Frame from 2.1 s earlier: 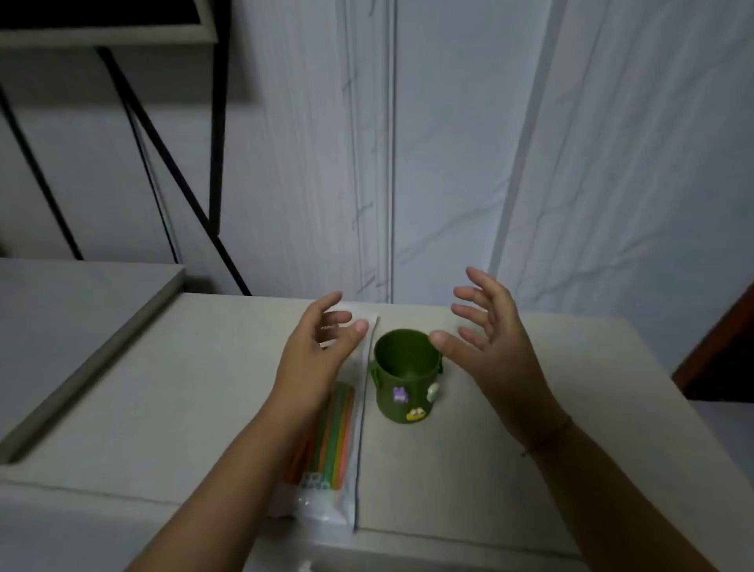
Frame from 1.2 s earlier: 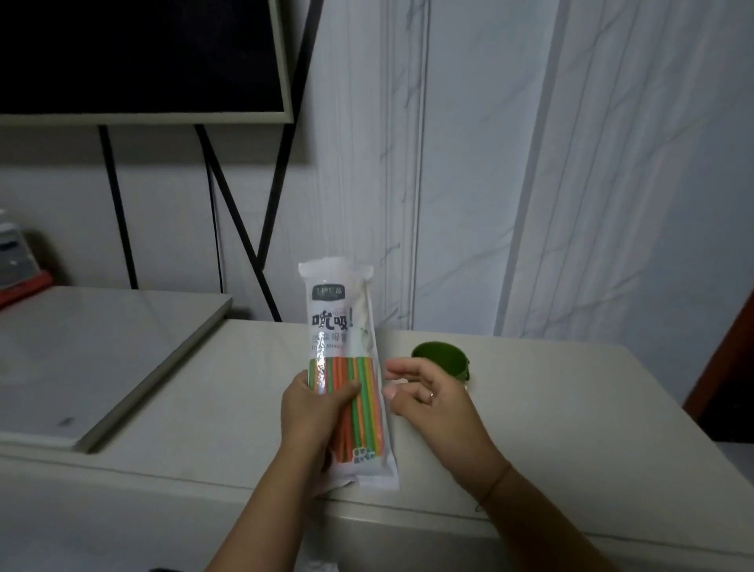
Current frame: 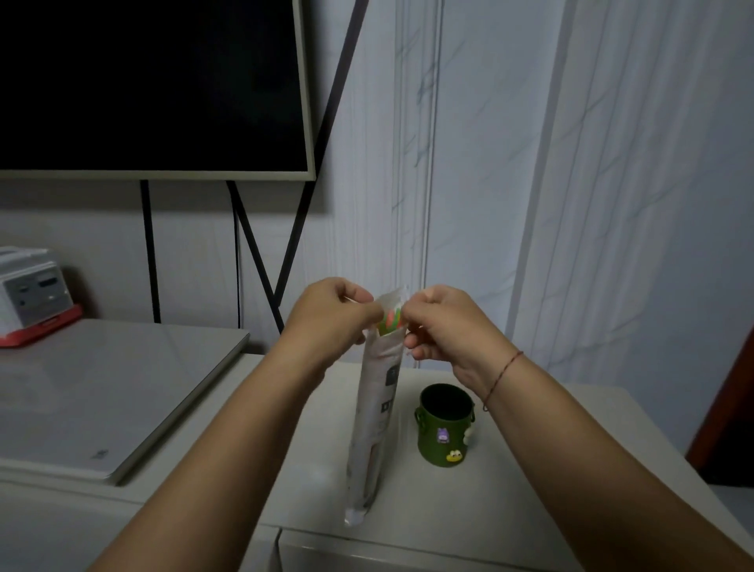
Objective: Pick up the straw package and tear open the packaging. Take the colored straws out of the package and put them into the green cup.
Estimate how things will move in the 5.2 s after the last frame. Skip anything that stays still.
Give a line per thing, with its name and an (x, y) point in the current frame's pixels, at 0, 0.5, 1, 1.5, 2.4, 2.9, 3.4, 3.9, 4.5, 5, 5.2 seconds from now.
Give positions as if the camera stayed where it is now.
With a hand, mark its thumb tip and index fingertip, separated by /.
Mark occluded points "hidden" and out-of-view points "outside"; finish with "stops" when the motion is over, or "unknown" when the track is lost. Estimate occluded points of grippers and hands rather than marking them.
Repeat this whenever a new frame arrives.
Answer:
plastic straw package: (373, 407) (394, 391) (398, 386) (367, 372) (351, 400) (334, 409) (328, 411) (328, 415) (293, 422) (323, 414) (323, 414)
bunch of pink and orange straws: hidden hidden hidden hidden (479, 407) (476, 413) (483, 414) (490, 420) (537, 409) (493, 393) (498, 389)
left hand: (383, 306)/(379, 302) (383, 308)/(399, 344) (366, 378)/(409, 380) (392, 376)/(376, 349) (400, 393)/(387, 377) (375, 392)/(356, 379) (369, 394)/(351, 382) (370, 398)/(353, 386) (338, 394)/(322, 390) (366, 397)/(348, 385) (369, 397)/(352, 388)
right hand: (400, 314)/(404, 310) (440, 320)/(437, 304) (464, 350)/(464, 324) (488, 377)/(474, 363) (470, 396)/(459, 389) (492, 399)/(484, 396) (482, 389)/(477, 385) (459, 391)/(453, 383) (531, 383)/(524, 382) (481, 397)/(476, 389) (493, 403)/(489, 398)

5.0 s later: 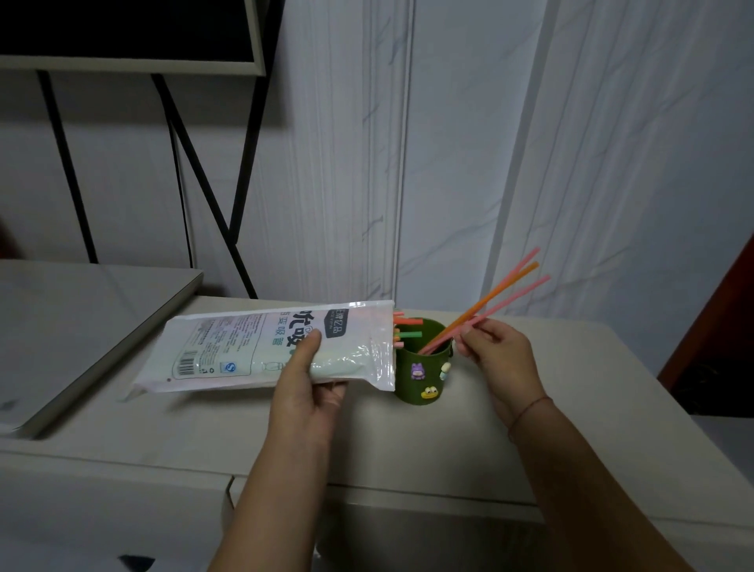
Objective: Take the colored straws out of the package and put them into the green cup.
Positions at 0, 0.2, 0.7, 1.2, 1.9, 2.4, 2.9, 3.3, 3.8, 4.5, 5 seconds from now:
plastic straw package: (273, 348) (271, 347) (287, 317) (281, 351) (267, 355) (259, 354) (260, 353) (271, 349) (274, 345) (277, 351) (271, 354)
bunch of orange, red and green straws: hidden hidden (447, 350) (446, 334) (481, 335) (516, 336) (537, 322) (501, 314) (497, 313) (506, 314) (506, 314)
bunch of orange, green and pale pink straws: hidden hidden hidden hidden hidden hidden hidden hidden hidden (414, 352) (435, 346)
left hand: (328, 331)/(309, 319) (331, 330)/(312, 320) (361, 331)/(343, 310) (335, 334)/(317, 323) (328, 336)/(306, 325) (319, 334)/(297, 326) (318, 336)/(297, 325) (325, 333)/(305, 320) (335, 333)/(313, 320) (338, 336)/(321, 325) (334, 336)/(313, 327)
right hand: (461, 329)/(456, 321) (475, 334)/(469, 331) (434, 339)/(422, 338) (473, 316)/(463, 315) (472, 316)/(464, 317) (468, 315)/(458, 315) (481, 317)/(475, 319) (474, 314)/(475, 311) (468, 329)/(466, 333) (419, 347)/(412, 345) (428, 331)/(422, 328)

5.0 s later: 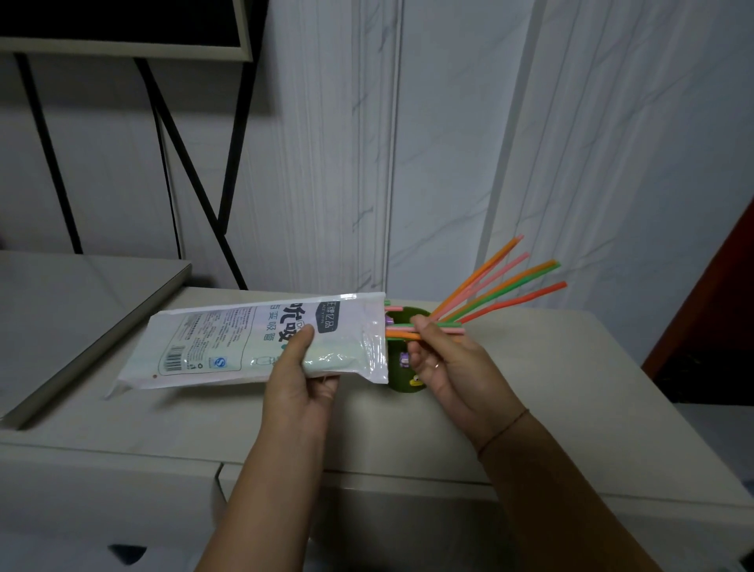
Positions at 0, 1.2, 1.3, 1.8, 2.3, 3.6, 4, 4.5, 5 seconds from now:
plastic straw package: (259, 342) (229, 345) (231, 345) (250, 343) (257, 340) (283, 298) (286, 322) (260, 340) (267, 341)
bunch of orange, green and pale pink straws: (422, 333) (507, 324) (522, 324) (486, 301) (473, 284) (461, 283) stops
bunch of purple, orange and pink straws: hidden hidden hidden hidden hidden (440, 351) (429, 336) (425, 317) (454, 321)
left hand: (322, 324)/(301, 316) (293, 322)/(274, 317) (296, 323)/(277, 317) (313, 324)/(293, 317) (317, 323)/(299, 314) (361, 319)/(338, 297) (351, 321)/(338, 309) (317, 321)/(300, 311) (325, 324)/(306, 314)
right hand: (416, 318)/(410, 316) (483, 309)/(482, 308) (493, 310)/(492, 310) (437, 309)/(437, 309) (451, 287)/(449, 297) (439, 321)/(422, 324) (424, 321)/(413, 320) (468, 304)/(460, 305) (424, 309)/(423, 310)

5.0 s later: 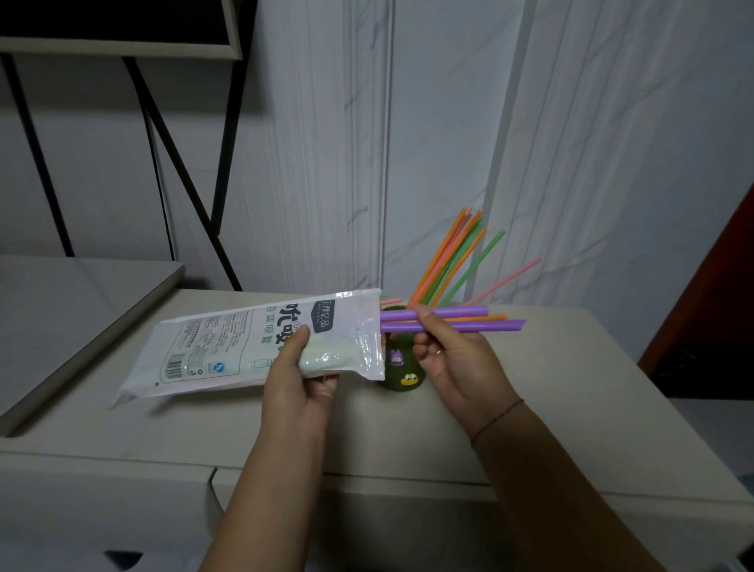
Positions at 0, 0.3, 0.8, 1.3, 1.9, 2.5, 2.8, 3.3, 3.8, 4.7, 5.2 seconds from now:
plastic straw package: (259, 343) (249, 344) (236, 348) (242, 349) (253, 345) (257, 344) (264, 344) (257, 331) (262, 286) (241, 350) (270, 346)
bunch of purple, orange and pink straws: (448, 321) (454, 320) (490, 309) (499, 299) (462, 288) (452, 289) (441, 288) (450, 290) stops
bunch of pink and green straws: hidden hidden hidden hidden hidden hidden hidden hidden (431, 344) (418, 317) (442, 324)
left hand: (318, 326)/(299, 315) (308, 325)/(290, 316) (302, 328)/(284, 320) (303, 329)/(285, 321) (311, 327)/(291, 318) (317, 329)/(296, 321) (321, 329)/(302, 318) (327, 324)/(310, 311) (348, 320)/(324, 293) (300, 328)/(282, 319) (325, 332)/(303, 321)
right hand: (418, 309)/(416, 310) (441, 306)/(440, 309) (470, 297)/(467, 303) (472, 297)/(470, 303) (434, 301)/(441, 300) (435, 300)/(437, 299) (443, 299)/(439, 308) (430, 314)/(424, 334) (427, 316)/(408, 330) (444, 313)/(438, 320) (405, 312)/(397, 306)

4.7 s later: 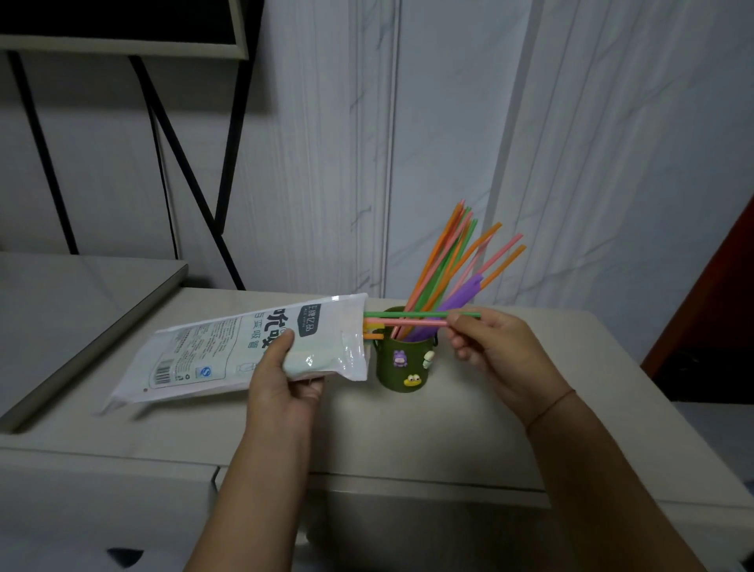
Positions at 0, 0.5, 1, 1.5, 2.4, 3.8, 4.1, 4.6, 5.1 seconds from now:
plastic straw package: (245, 349) (273, 346) (237, 355) (238, 354) (250, 351) (272, 343) (271, 344) (279, 344) (278, 344)
bunch of pink and green straws: (422, 318) (447, 325) (472, 311) (507, 314) (465, 286) (476, 294) (479, 293) (446, 268) (446, 268)
left hand: (304, 328)/(285, 318) (329, 332)/(307, 321) (297, 331)/(279, 326) (298, 332)/(280, 327) (311, 332)/(290, 323) (328, 329)/(309, 320) (331, 331)/(310, 321) (338, 333)/(318, 324) (340, 333)/(321, 322)
right hand: (448, 314)/(442, 321) (410, 313)/(401, 307) (486, 297)/(480, 298) (523, 299)/(518, 301) (433, 299)/(430, 300) (446, 308)/(437, 333) (445, 311)/(432, 328) (452, 307)/(442, 302) (454, 312)/(443, 313)

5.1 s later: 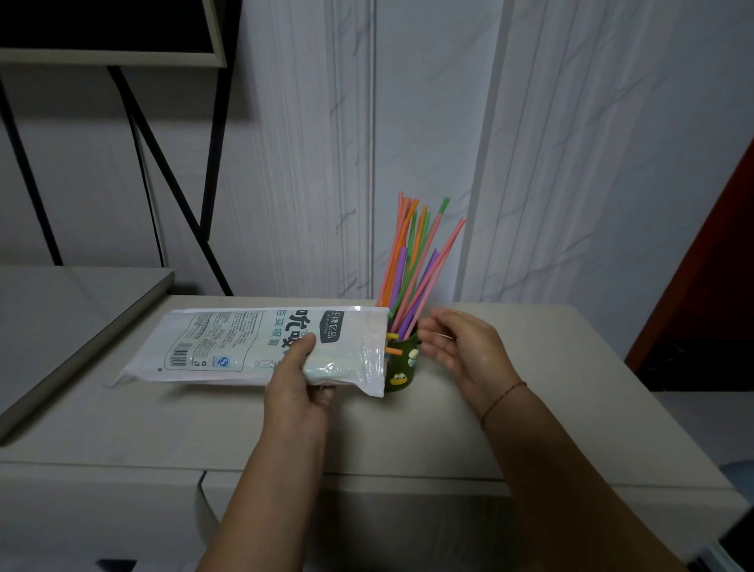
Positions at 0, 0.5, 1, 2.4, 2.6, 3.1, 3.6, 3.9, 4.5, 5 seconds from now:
plastic straw package: (262, 347) (238, 293) (256, 343) (249, 352) (255, 348) (230, 353) (252, 343) (244, 353) (245, 352) (184, 371)
bunch of red, green, blue and orange straws: hidden (404, 358) (396, 325) (418, 311) (415, 313) (425, 310) (434, 307) (441, 300) (451, 297) (482, 297)
left hand: (323, 334)/(305, 324) (331, 315)/(306, 297) (311, 325)/(292, 315) (299, 330)/(277, 323) (301, 325)/(283, 320) (288, 332)/(271, 323) (296, 321)/(279, 318) (291, 324)/(275, 321) (294, 329)/(278, 322) (255, 335)/(240, 333)
right hand: (435, 310)/(424, 311) (398, 324)/(387, 347) (400, 320)/(393, 316) (412, 297)/(404, 299) (391, 306)/(384, 310) (430, 296)/(422, 300) (403, 303)/(397, 303) (426, 287)/(417, 292) (430, 279)/(418, 290) (484, 275)/(472, 284)

